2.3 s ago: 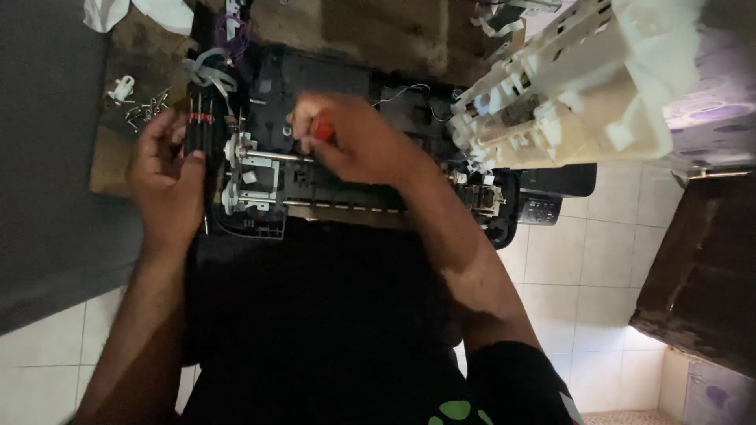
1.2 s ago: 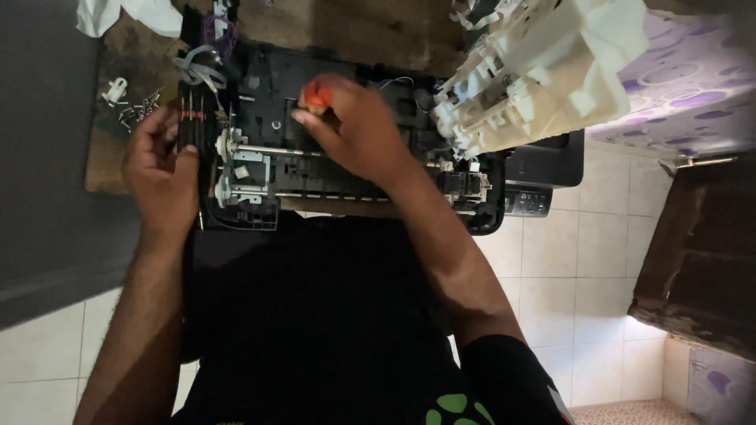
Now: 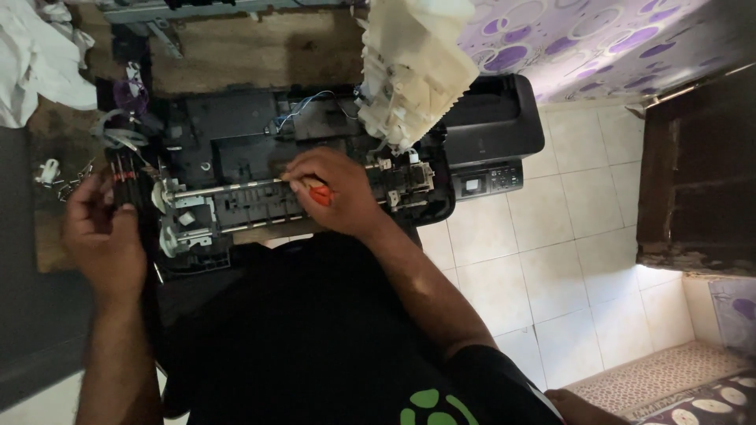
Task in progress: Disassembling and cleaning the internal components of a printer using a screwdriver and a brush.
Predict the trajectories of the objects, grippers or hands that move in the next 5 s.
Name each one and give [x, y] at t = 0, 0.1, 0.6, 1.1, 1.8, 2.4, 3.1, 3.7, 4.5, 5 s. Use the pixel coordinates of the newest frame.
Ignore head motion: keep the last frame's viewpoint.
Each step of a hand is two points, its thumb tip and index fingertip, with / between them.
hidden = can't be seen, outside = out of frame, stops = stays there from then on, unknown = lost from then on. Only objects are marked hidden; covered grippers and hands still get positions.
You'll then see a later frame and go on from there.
wooden paintbrush with red-tipped handle: [307, 185] [306, 185] [305, 188] [304, 188] [245, 157] [221, 116] [211, 154] [227, 133] [225, 138] [243, 138]
right hand: [288, 188]/[288, 177] [288, 187]/[288, 177] [287, 191]/[285, 181] [287, 189]/[285, 179] [231, 172]/[218, 159] [213, 140]/[206, 127] [203, 160]/[197, 162] [225, 153]/[210, 153] [210, 145]/[210, 140] [226, 150]/[234, 147]

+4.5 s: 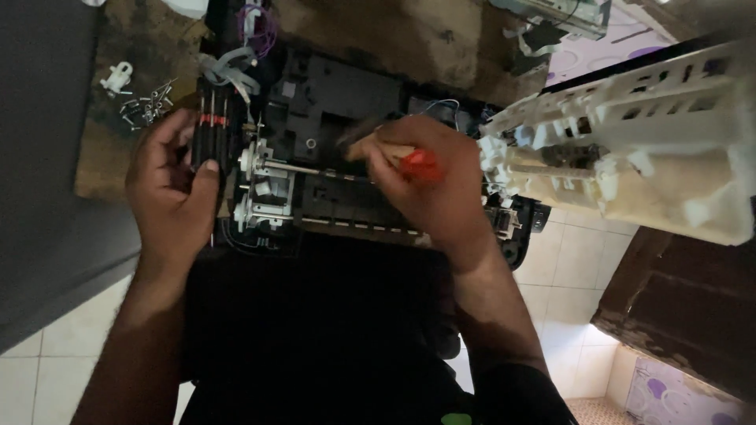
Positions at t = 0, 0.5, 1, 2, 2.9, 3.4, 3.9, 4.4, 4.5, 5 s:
wooden paintbrush with red-tipped handle: [385, 151] [383, 142] [421, 137] [441, 142] [455, 137] [446, 131] [401, 226] [447, 278] [452, 287] [391, 101]
left hand: [208, 160]/[183, 111] [208, 157]/[181, 111] [208, 158]/[183, 112] [208, 156]/[185, 110] [205, 157]/[186, 111] [207, 159]/[187, 111] [199, 162]/[171, 120] [371, 275]/[389, 221] [384, 271]/[411, 216] [368, 181]/[356, 107]
right hand: [363, 150]/[369, 147] [360, 149]/[367, 148] [397, 140]/[409, 145] [423, 148]/[428, 167] [436, 144]/[438, 166] [419, 129]/[427, 144] [382, 237]/[391, 219] [426, 275]/[420, 265] [425, 279]/[421, 267] [444, 254]/[461, 219]

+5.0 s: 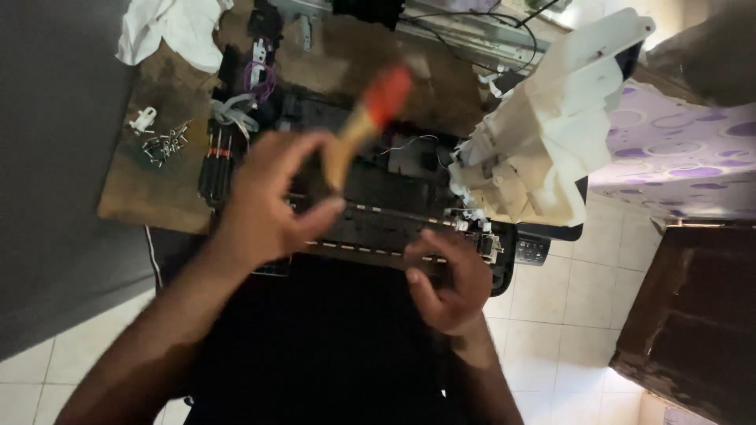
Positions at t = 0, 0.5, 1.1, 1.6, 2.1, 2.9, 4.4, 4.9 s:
wooden paintbrush with red-tipped handle: [354, 132] [182, 15] [183, 20] [199, 20] stops
white and black paper feed assembly: [543, 130] [543, 130] [543, 130] [543, 130] [532, 123] [501, 156] [431, 154] [422, 153]
left hand: [339, 200]/[328, 138] [193, 49]/[169, 46] [205, 54]/[152, 39] [448, 177]/[460, 14] [602, 208]/[653, 29] [543, 238]/[537, 85] [333, 152]/[335, 76] [310, 152]/[331, 87]
right hand: [411, 268]/[425, 236] [415, 271]/[415, 259] [490, 265]/[486, 260] [541, 232]/[571, 206] [510, 206]/[525, 172] [516, 192]/[524, 173] [522, 216]/[540, 203] [511, 213]/[529, 203]

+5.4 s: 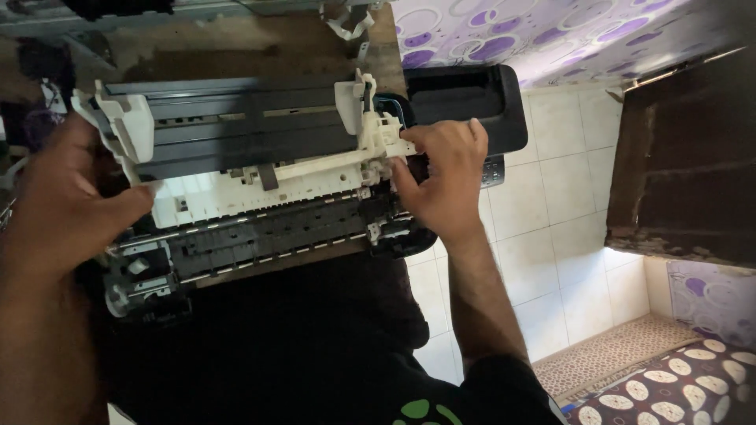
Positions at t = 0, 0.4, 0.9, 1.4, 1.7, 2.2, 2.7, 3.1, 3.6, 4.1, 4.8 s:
left hand: [153, 188]/[140, 125] [160, 192]/[140, 131] [146, 167]/[103, 84] [157, 169]/[108, 94] [162, 180]/[110, 98] [163, 184]/[102, 99] [153, 178]/[114, 119] [171, 173]/[103, 56] [298, 120]/[272, 115] [282, 98]/[269, 111] [281, 99]/[256, 128]
right hand: [391, 160]/[402, 141] [387, 167]/[399, 149] [392, 165]/[399, 147] [386, 168]/[395, 149] [382, 166]/[391, 151] [379, 169]/[389, 150] [408, 197]/[399, 188] [401, 195]/[393, 183] [397, 201]/[395, 180] [398, 202]/[396, 181] [397, 186]/[402, 178]

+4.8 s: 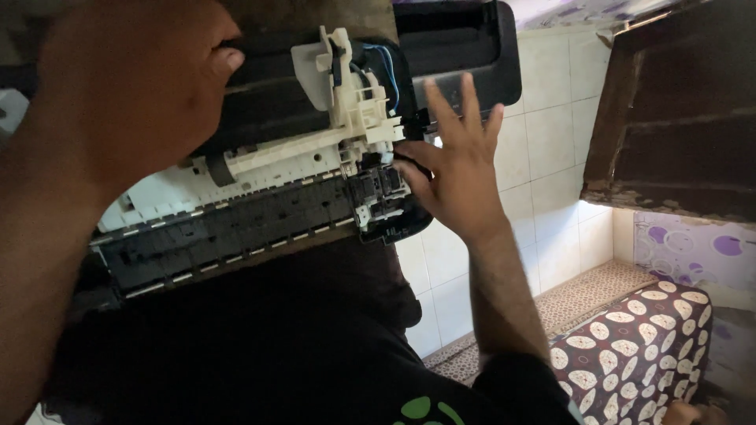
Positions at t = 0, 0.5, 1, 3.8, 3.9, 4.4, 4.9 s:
left hand: [237, 54]/[206, 96] [250, 64]/[214, 104] [244, 57]/[206, 91] outside outside outside outside
right hand: [392, 164]/[397, 153] [396, 160]/[405, 171] [394, 160]/[390, 164] [381, 155]/[442, 50] [384, 156]/[443, 57] [408, 146]/[446, 75] [461, 148]/[414, 82]

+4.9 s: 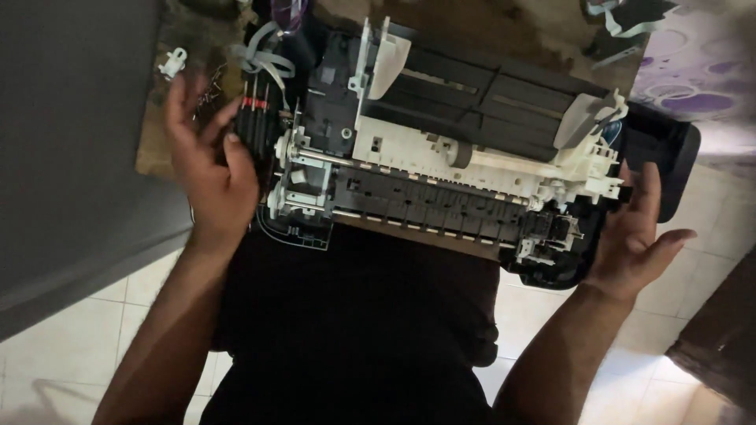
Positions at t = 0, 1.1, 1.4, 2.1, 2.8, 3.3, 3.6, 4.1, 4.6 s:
black and red multi-bit screwdriver: [254, 128] [254, 128] [248, 129] [248, 140] [395, 246] [538, 237] [560, 230] [534, 210] [510, 200]
left hand: [228, 134]/[178, 82] [263, 144]/[244, 109] [256, 140]/[250, 109] [255, 169]/[251, 166] [362, 285]/[389, 219] [238, 140]/[225, 93] [181, 137]/[166, 91] [190, 127]/[174, 94] [221, 114]/[209, 97]
right hand: [688, 238]/[645, 164] [682, 237]/[636, 169] [671, 229]/[638, 171] [720, 300]/outside [368, 307]/[382, 175] [525, 256]/[534, 208] [547, 250]/[556, 199] [516, 228]/[529, 182] [488, 217]/[501, 170]

